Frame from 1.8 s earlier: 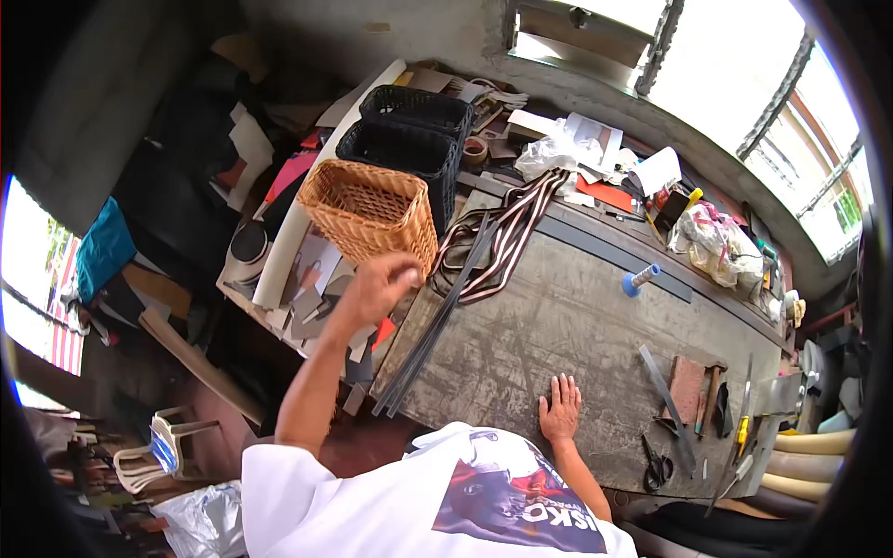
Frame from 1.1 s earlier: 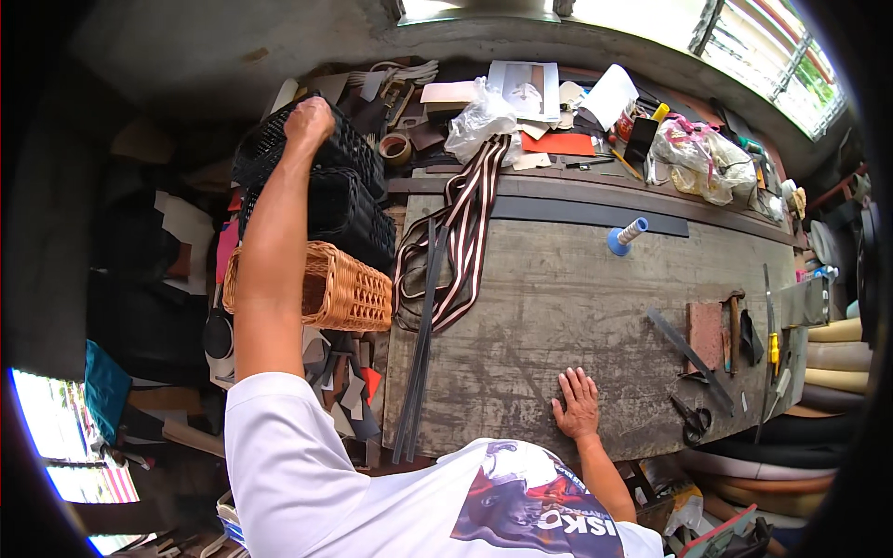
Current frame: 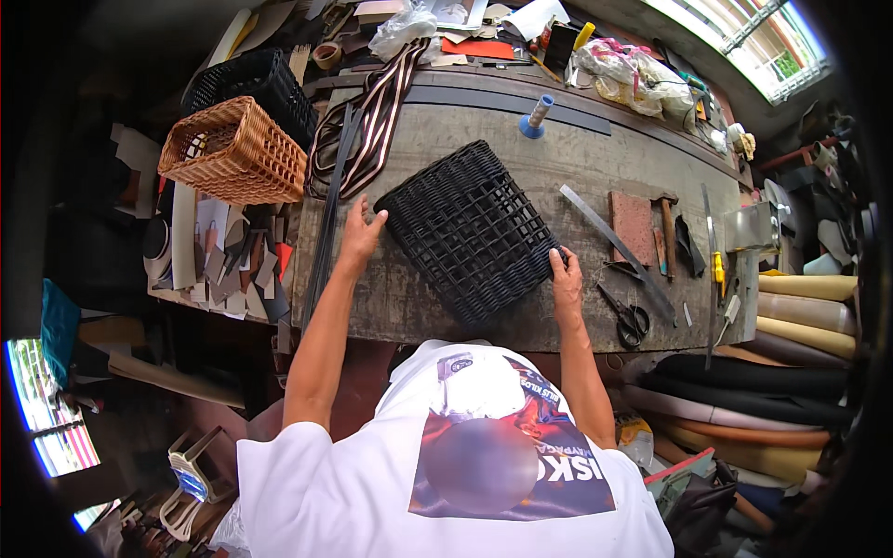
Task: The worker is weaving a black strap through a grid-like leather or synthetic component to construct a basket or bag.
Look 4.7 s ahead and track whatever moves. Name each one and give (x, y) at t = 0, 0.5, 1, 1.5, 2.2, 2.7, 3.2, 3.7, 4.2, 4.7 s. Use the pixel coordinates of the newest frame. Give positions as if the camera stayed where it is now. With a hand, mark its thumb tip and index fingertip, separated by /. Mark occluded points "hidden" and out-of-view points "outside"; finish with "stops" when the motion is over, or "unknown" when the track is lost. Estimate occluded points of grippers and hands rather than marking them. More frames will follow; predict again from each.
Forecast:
black woven basket: (467, 232) (475, 251) (473, 238) (474, 249) (477, 248) (471, 236) (474, 252) (474, 252) (477, 256) (466, 259)
black leather strap: (331, 216) (331, 216) (331, 216) (331, 216) (331, 216) (331, 216) (331, 216) (344, 152) (469, 89) (484, 113)
left hand: (386, 208)/(363, 195) (439, 215)/(404, 196) (449, 231)/(407, 203) (443, 236)/(401, 212) (471, 265)/(449, 223) (438, 248)/(435, 224) (316, 298)/(305, 287) (329, 217)/(330, 212) (523, 151)/(521, 143) (507, 166)/(503, 159)
right hand: (555, 251)/(556, 249) (524, 244)/(550, 217) (499, 223)/(517, 191) (519, 218)/(541, 197) (499, 260)/(518, 224) (458, 277)/(457, 250) (543, 284)/(537, 276) (513, 307)/(510, 297) (546, 313)/(545, 304) (530, 237)/(532, 223)

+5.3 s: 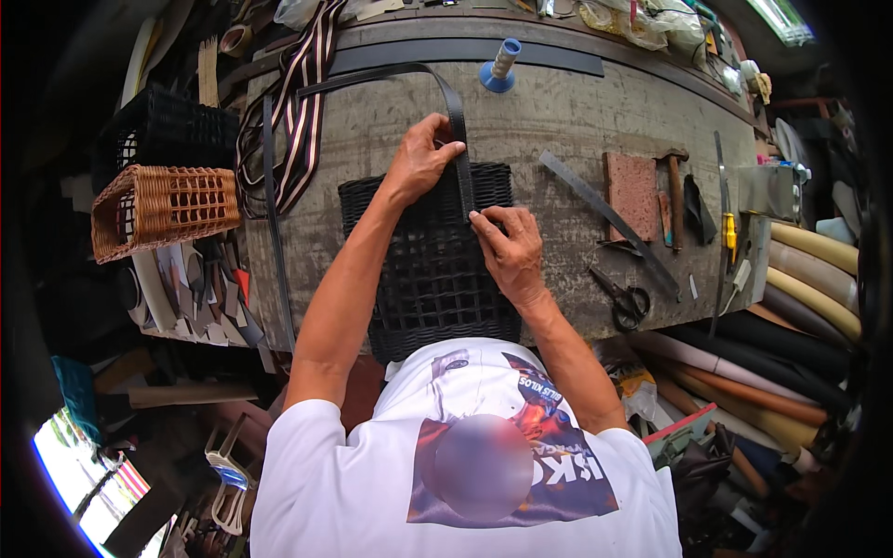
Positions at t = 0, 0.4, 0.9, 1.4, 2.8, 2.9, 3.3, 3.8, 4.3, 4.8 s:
left hand: (461, 143)/(457, 132) (448, 137)/(443, 122) (465, 228)/(466, 201) (469, 224)/(467, 202) (468, 226)/(472, 191) (468, 225)/(471, 191) (467, 225)/(469, 189) (465, 225)/(466, 189) (456, 212)/(465, 191) (459, 213)/(463, 192)
right hand: (481, 227)/(478, 215) (481, 229)/(477, 213) (489, 232)/(488, 211) (507, 242)/(519, 214) (470, 155)/(469, 138) (472, 157)/(471, 139) (478, 211)/(469, 177) (479, 208)/(468, 174) (480, 206)/(466, 172) (481, 206)/(475, 168)

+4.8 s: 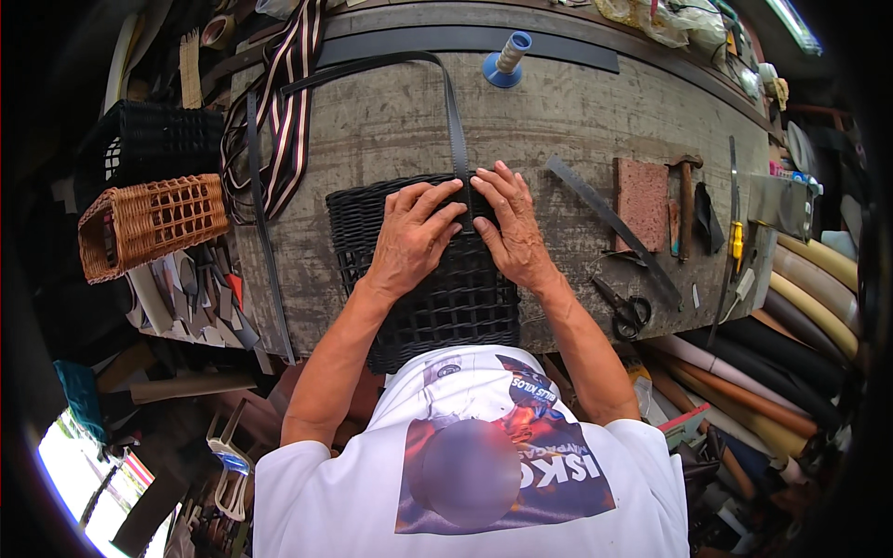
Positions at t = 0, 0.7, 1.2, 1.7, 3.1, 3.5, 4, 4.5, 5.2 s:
metal ruler: (618, 226) (620, 231) (642, 206) (619, 205) (602, 184) (608, 186) (610, 184) (607, 188) (610, 206)
right hand: (481, 220)/(475, 181) (607, 224)/(620, 198) (640, 219)/(650, 203) (596, 211)/(595, 183) (585, 193)/(578, 167) (585, 195)/(580, 169) (585, 193)/(579, 168) (584, 195)/(579, 168) (587, 203)/(582, 173)

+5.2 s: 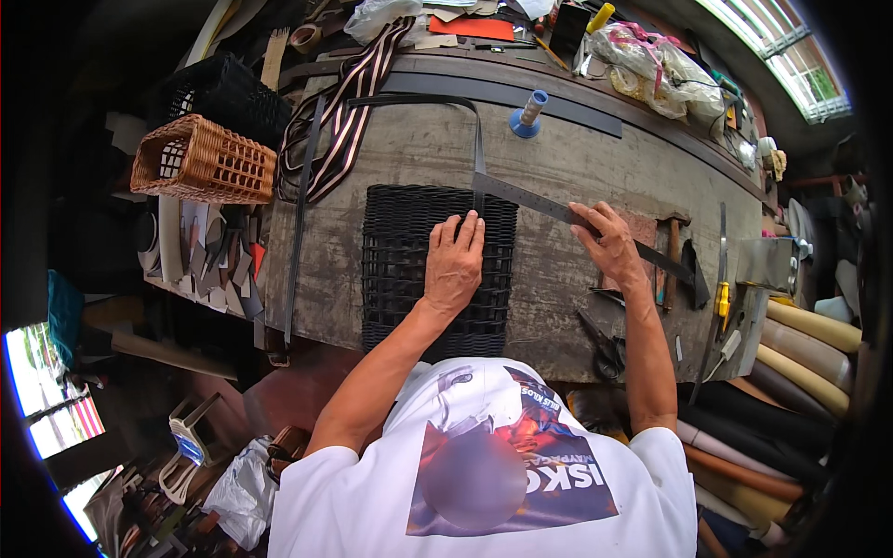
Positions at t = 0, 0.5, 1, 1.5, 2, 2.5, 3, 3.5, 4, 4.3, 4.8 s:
metal ruler: (592, 223) (542, 202) (542, 200) (543, 201) (571, 188) (612, 238) stops
right hand: (576, 228)/(574, 202) (520, 209)/(512, 188) (520, 209)/(511, 188) (522, 209)/(513, 186) (557, 200)/(555, 178) (581, 230)/(580, 210) (490, 235)/(486, 207) (489, 238)/(483, 210) (486, 239)/(482, 212) (485, 240)/(483, 211) (478, 372)/(506, 366)

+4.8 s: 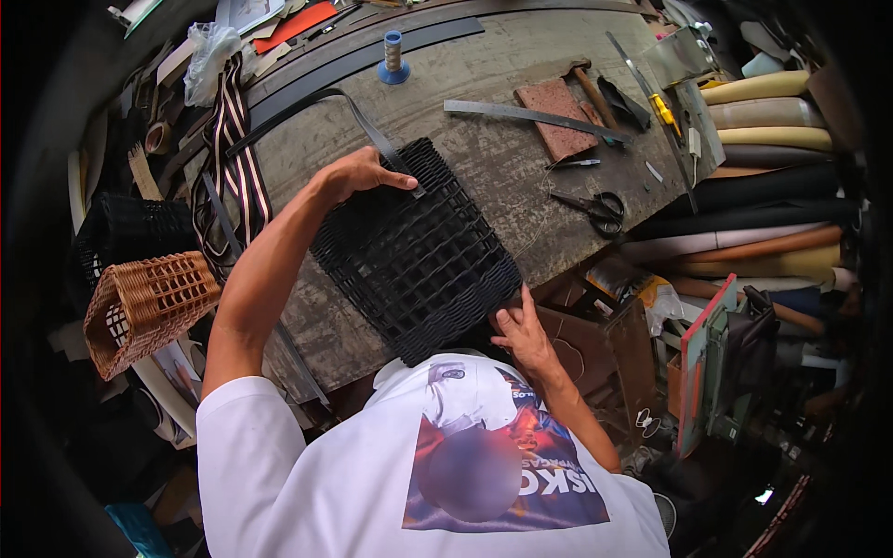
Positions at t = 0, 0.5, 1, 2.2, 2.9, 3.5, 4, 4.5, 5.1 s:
black woven basket: (414, 251) (430, 213) (434, 218) (436, 218) (448, 212) (445, 218) (443, 220) (439, 216) (437, 215)
black leather strap: (332, 92) (316, 114) (289, 141) (286, 145) (281, 172) (279, 178) stops
curved needle with thread: hidden hidden hidden (613, 233) (591, 233) (500, 226) (442, 202) (394, 198) (404, 204)
left hand: (418, 184)/(394, 179) (358, 195)/(359, 206) (369, 224)/(373, 237) (371, 222)/(375, 233) (382, 215)/(391, 230) (387, 215)/(400, 228) stops
right hand: (506, 302)/(524, 282) (481, 162)/(504, 121) (592, 152)/(588, 143) (619, 225)/(623, 223) (605, 251)/(605, 242) (503, 229)/(492, 214) (448, 195)/(446, 191) (404, 185)/(404, 179) (422, 199)/(408, 192)

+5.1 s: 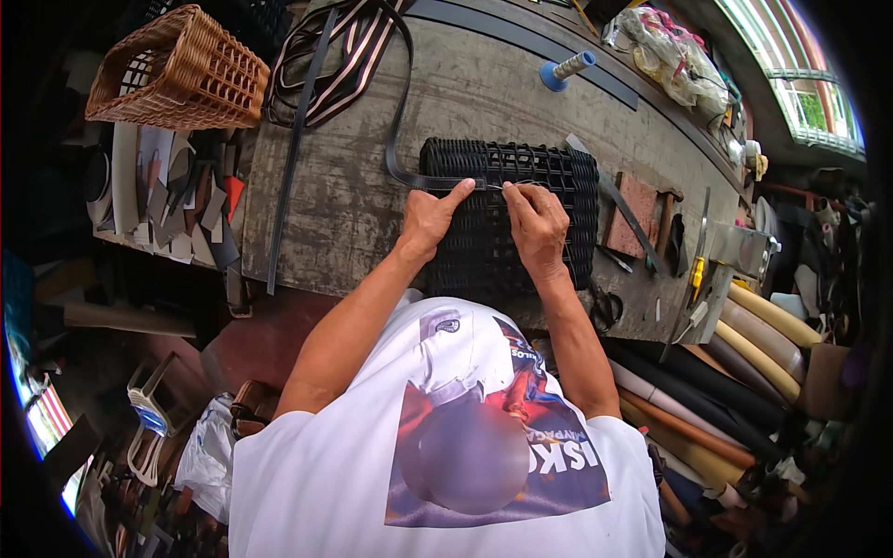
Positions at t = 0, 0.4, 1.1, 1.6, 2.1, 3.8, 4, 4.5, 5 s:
black woven basket: (508, 215) (508, 214) (508, 214) (508, 209) (510, 206) (507, 218) (498, 211) (534, 212) (545, 224)
black leather strap: (407, 77) (408, 80) (406, 92) (402, 101) (400, 111) (402, 86) (383, 122) (421, 252) (440, 275)
curved needle with thread: (498, 186) (505, 189) (492, 199) (491, 201) (487, 203) (497, 184) (511, 193) stops
left hand: (472, 180)/(465, 201) (472, 183)/(457, 211) (469, 192)/(461, 209) (471, 193)/(463, 211) (473, 190)/(448, 226) (472, 182)/(457, 219) (459, 200)/(464, 225) (519, 261)/(537, 259) (497, 301)/(482, 295)
right hand: (514, 194)/(511, 181) (510, 205)/(495, 185) (511, 202)/(499, 182) (508, 198)/(495, 187) (498, 200)/(487, 185) (472, 220)/(481, 188) (477, 236)/(469, 203) (538, 270)/(524, 250) (539, 269)/(521, 249)

